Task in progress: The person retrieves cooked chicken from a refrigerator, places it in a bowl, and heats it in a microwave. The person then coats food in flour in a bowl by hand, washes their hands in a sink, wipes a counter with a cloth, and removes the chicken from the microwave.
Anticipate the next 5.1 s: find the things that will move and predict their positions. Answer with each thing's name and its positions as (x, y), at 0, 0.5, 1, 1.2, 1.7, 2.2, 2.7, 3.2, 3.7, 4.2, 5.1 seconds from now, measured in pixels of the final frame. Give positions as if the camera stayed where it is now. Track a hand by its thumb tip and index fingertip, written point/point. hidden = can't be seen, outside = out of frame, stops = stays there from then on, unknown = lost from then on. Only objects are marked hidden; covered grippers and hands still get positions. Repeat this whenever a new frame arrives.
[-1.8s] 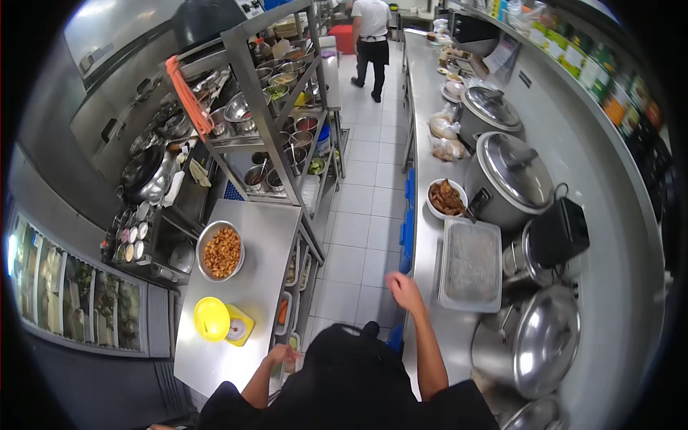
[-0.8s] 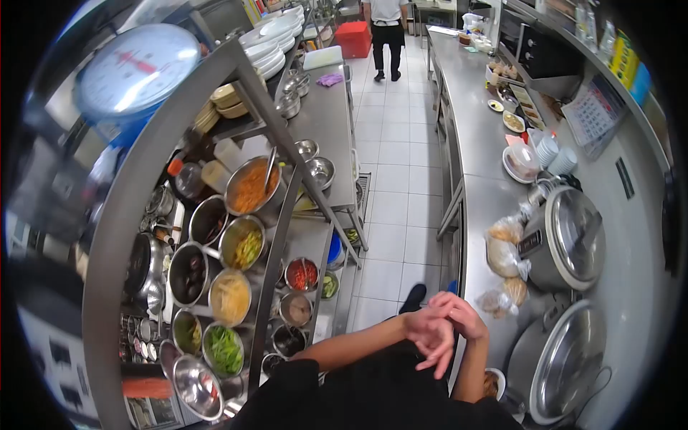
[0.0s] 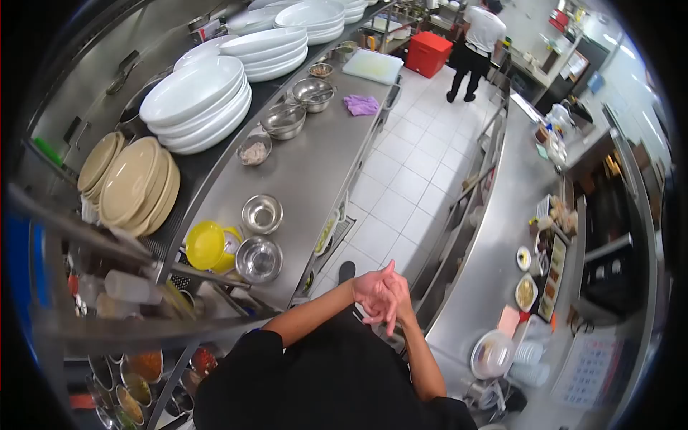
purple cloth: (361, 104) (361, 104) (361, 104) (361, 104) (361, 104) (360, 104) (343, 125) (321, 158) (325, 157) (318, 146) (322, 147)
shallow round white bowl: (263, 42) (263, 42) (263, 42) (263, 42) (263, 42) (263, 42) outside outside (412, 12) (378, 62) (353, 70)
left hand: (393, 255)/(391, 315) (431, 119)/(444, 142) (441, 73)/(458, 90) (433, 63)/(453, 74) (403, 48)/(420, 50) (383, 81)/(380, 80) (363, 97)/(357, 93) (341, 121)/(329, 120) (342, 115)/(329, 117) (338, 107)/(324, 108) (337, 105)/(325, 105)
right hand: (388, 278)/(381, 274) (431, 124)/(426, 129) (439, 90)/(434, 93) (436, 71)/(431, 74) (408, 51)/(405, 56) outside outside outside (431, 2)/outside (388, 60)/(386, 57) (383, 79)/(383, 71)

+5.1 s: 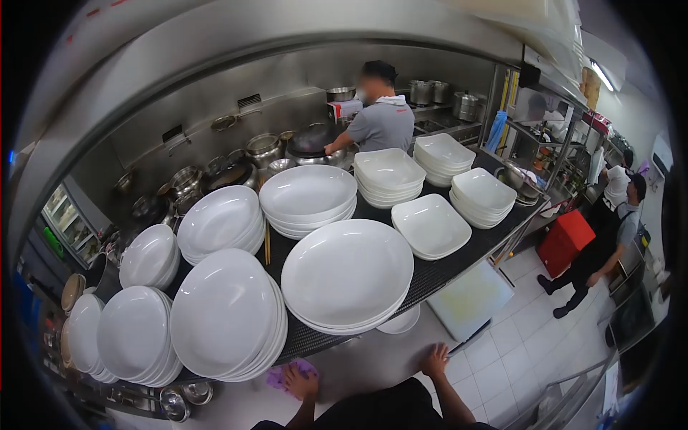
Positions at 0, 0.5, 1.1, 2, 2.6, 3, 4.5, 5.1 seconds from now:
purple cloth: (292, 377) (300, 368) stops

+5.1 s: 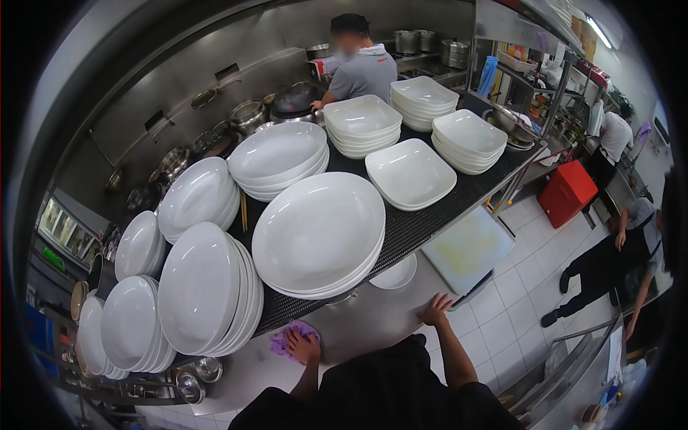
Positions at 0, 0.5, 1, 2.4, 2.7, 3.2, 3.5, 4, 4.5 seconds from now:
left hand: (309, 335)/(294, 328) (308, 334)/(293, 328) (330, 331)/(322, 321) outside outside unknown

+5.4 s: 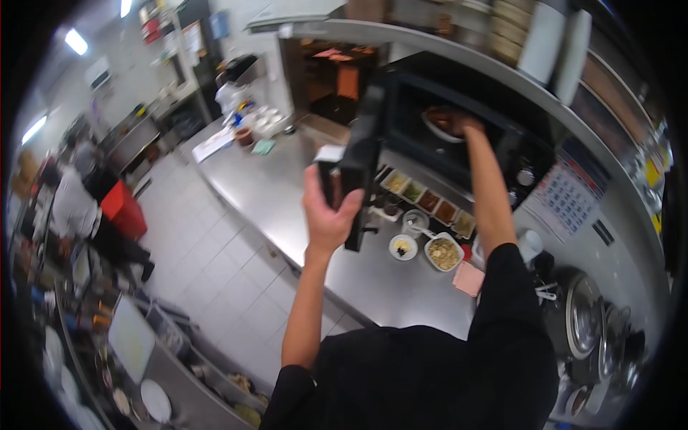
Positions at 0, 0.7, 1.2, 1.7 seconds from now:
black microwave door: (363, 156) (381, 178) (387, 205) (363, 191)
white dish of cooked chicken: (443, 123) (456, 159) (459, 160) (453, 237)
left hand: (361, 192)/(334, 170) (350, 263)/(319, 232) (357, 290)/(336, 256) (303, 243)/(326, 229)
right hand: (437, 123)/(431, 118) (441, 162)/(446, 144) (466, 164)/(469, 154) (473, 270)/(476, 261)

